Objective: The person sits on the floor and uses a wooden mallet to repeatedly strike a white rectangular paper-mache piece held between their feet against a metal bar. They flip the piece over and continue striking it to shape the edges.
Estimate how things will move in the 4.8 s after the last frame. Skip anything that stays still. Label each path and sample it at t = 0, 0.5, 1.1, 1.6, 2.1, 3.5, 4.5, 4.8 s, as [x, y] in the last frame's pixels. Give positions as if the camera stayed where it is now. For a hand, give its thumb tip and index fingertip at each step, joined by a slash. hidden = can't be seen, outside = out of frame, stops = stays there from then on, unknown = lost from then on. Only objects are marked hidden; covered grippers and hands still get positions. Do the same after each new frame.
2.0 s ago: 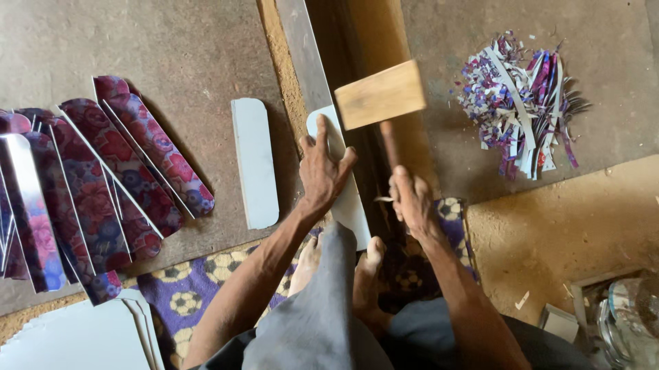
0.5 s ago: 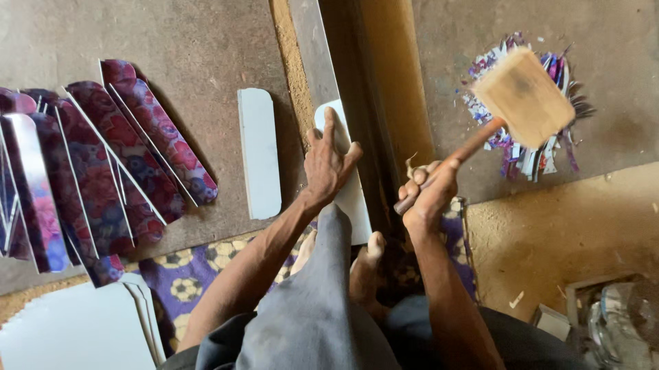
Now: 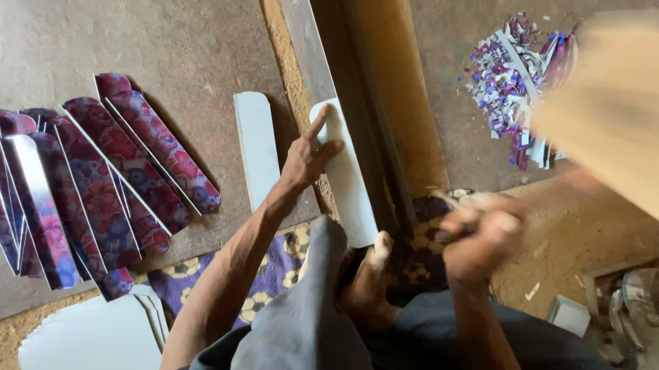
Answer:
wooden mallet: [608, 134] [606, 227] [615, 203] [580, 163] [476, 103] [514, 201] [409, 146] [409, 183]
white rectangular piece with rounded corners: [344, 173] [343, 173] [343, 172] [346, 173] [347, 174] [328, 124] [339, 160] [327, 131]
left hand: [340, 143]/[323, 106] [339, 145]/[322, 108] [344, 157]/[321, 115] [350, 158]/[326, 118] [353, 160]/[328, 119] [355, 194]/[331, 142] [360, 223]/[329, 181] [347, 196]/[342, 178]
right hand: [513, 224]/[482, 214] [477, 237]/[457, 235] [525, 264]/[492, 257] [459, 214]/[439, 211] [451, 182]/[430, 194] [452, 255]/[439, 256] [420, 219]/[419, 225] [413, 248]/[420, 254]

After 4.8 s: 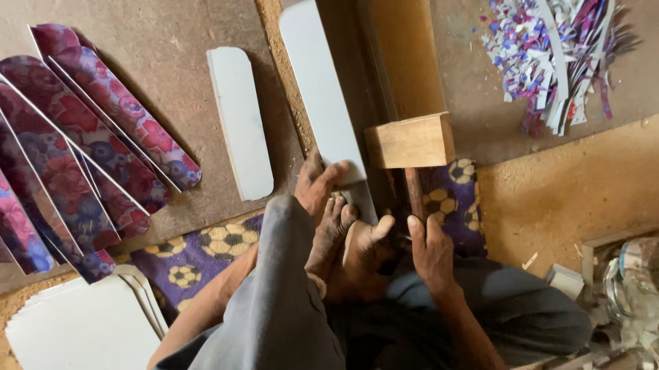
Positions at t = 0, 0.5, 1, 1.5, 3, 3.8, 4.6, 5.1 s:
wooden mallet: [410, 150] [414, 156] [626, 327] [632, 329] [444, 150] [477, 120] [449, 48] [452, 33]
white rectangular piece with rounded corners: [321, 94] [321, 84] [324, 86] [323, 85] [326, 107] [344, 138] stops
left hand: [343, 166]/[338, 145] [343, 159]/[335, 133] [346, 159]/[339, 135] [344, 159]/[339, 135] [349, 176]/[350, 167] [321, 65]/[324, 52] stops
right hand: [412, 218]/[418, 224] [419, 230]/[412, 244] [541, 294]/[526, 264] [541, 307]/[505, 282] [434, 225]/[431, 242] [442, 208]/[434, 215] [448, 158]/[438, 163] [445, 147]/[433, 154]

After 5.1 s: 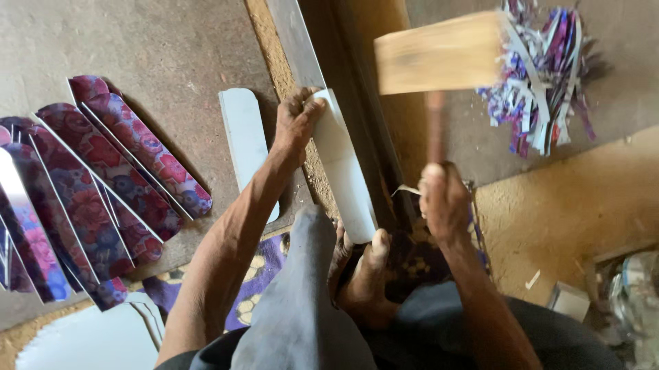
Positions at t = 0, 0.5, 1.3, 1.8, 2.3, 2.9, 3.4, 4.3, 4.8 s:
wooden mallet: [438, 67] [409, 112] [570, 136] [433, 207] [429, 155] [384, 92] [539, 183] [469, 129] [471, 80]
left hand: [320, 99]/[322, 91] [319, 97]/[320, 95] [317, 88]/[311, 102] [315, 87]/[309, 102] [332, 100]/[324, 87] [324, 104]/[320, 99] [319, 105]/[314, 98] [313, 108]/[309, 91] [314, 105]/[308, 88]
right hand: [439, 169]/[429, 176] [417, 193]/[422, 199] [470, 229]/[463, 218] [432, 264]/[435, 256] [429, 222]/[422, 235] [435, 163]/[420, 175] [454, 237]/[437, 241] [465, 200]/[436, 207] [422, 161]/[405, 181]

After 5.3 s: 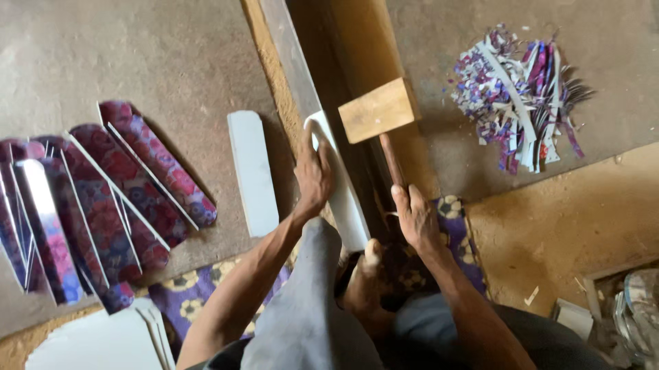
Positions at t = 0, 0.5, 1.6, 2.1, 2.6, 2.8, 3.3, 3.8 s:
wooden mallet: [379, 118] [454, 161] [565, 210] [441, 146] [586, 186] [561, 195] [514, 162] [397, 154]
white rectangular piece with rounded corners: [341, 182] [324, 149] [314, 125] [314, 126] [314, 123] [318, 143] [330, 169] [337, 186]
left hand: [325, 141]/[310, 119] [347, 209]/[325, 161] [337, 190]/[313, 141] [337, 191]/[313, 142] [312, 133]/[300, 116] [317, 149]/[309, 140] [331, 176]/[325, 163] [338, 195]/[331, 183]
right hand: [394, 194]/[402, 200] [447, 243]/[434, 249] [490, 216]/[469, 207] [440, 223]/[422, 235] [521, 262]/[485, 257] [462, 255]/[444, 255] [466, 238]/[439, 246] [427, 224]/[417, 235]

